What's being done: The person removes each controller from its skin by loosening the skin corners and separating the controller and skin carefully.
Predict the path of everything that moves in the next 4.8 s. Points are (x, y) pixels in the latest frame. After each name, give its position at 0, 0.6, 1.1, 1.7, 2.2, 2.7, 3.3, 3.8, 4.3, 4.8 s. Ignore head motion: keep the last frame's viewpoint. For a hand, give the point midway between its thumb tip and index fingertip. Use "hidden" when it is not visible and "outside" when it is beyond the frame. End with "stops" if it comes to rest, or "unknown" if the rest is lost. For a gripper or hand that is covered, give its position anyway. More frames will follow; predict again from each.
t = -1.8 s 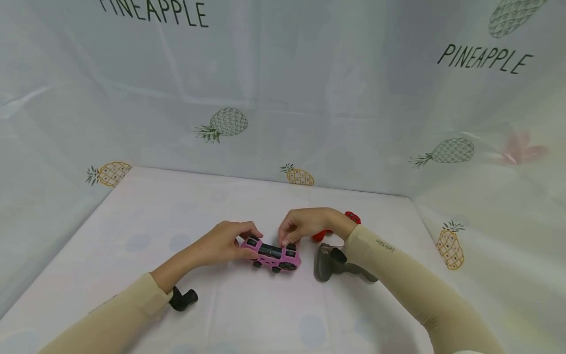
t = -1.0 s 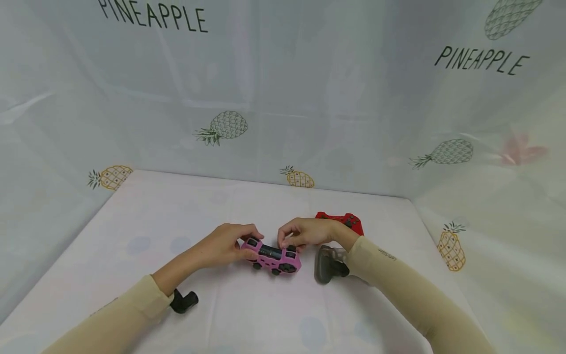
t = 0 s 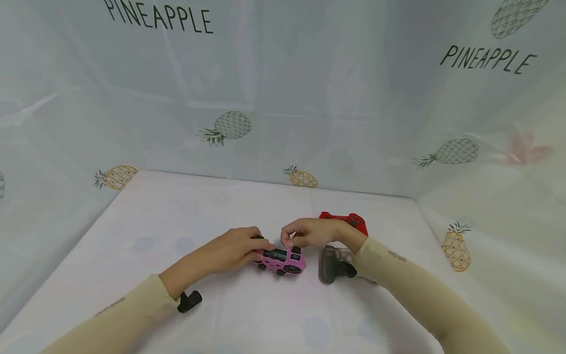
black game controller in pink silicone skin: (277, 259) (280, 255) (281, 254) (281, 252) stops
left hand: (268, 257) (270, 254) (273, 253) (273, 251) (273, 248) (273, 248) (273, 249) (272, 249) (273, 247) (273, 244)
right hand: (290, 250) (305, 243) (310, 251) (309, 249) (308, 242) (299, 244) (298, 243) (299, 244) (306, 247) (313, 254)

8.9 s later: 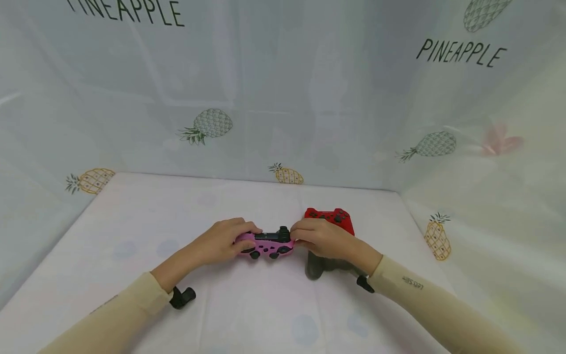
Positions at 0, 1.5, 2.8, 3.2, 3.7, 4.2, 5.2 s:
black game controller in pink silicone skin: (266, 244) (266, 243) (265, 251) (265, 253) (266, 254) (266, 256) (266, 261)
left hand: (258, 243) (257, 241) (257, 243) (253, 247) (254, 246) (254, 249) (249, 255)
right hand: (297, 247) (293, 244) (273, 253) (273, 256) (274, 258) (275, 259) (277, 263)

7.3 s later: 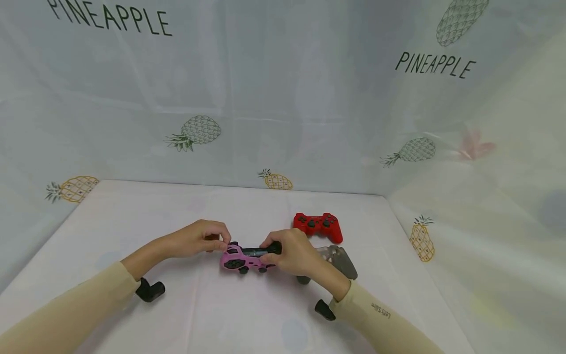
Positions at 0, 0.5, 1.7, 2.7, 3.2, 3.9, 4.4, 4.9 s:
left hand: (225, 251) (222, 254) (225, 249) (227, 244) (235, 240) (241, 249) stops

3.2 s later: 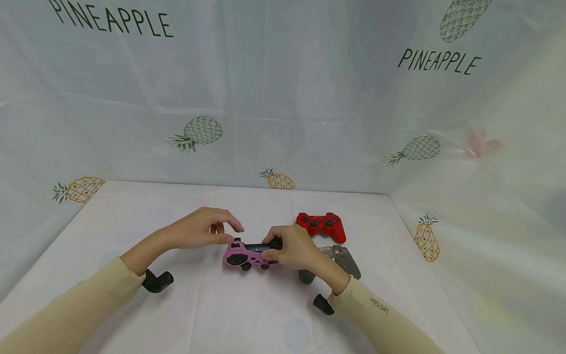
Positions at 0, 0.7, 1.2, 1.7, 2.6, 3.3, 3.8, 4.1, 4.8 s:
left hand: (237, 240) (243, 249) (241, 250) (241, 250) (241, 250) (242, 250) (234, 250) (229, 251) (223, 254)

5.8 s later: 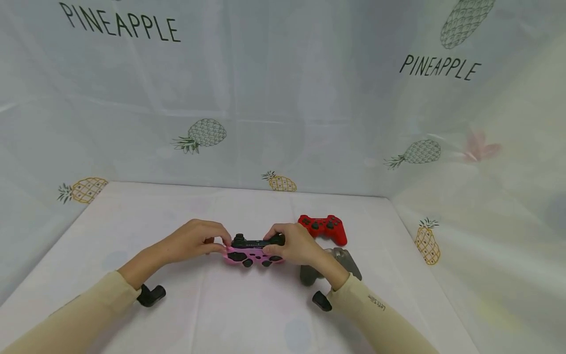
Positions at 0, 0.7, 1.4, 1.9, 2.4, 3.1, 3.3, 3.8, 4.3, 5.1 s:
black game controller in pink silicone skin: (257, 251) (257, 251) (257, 247) (257, 245) (257, 242) (258, 234) stops
left hand: (226, 255) (224, 258) (224, 255) (229, 253) (236, 248) (236, 238) (236, 234) (241, 237) stops
right hand: (264, 250) (264, 248) (264, 242) (263, 238) (274, 238) (276, 233) (275, 231) (275, 232) (275, 233) (270, 239)

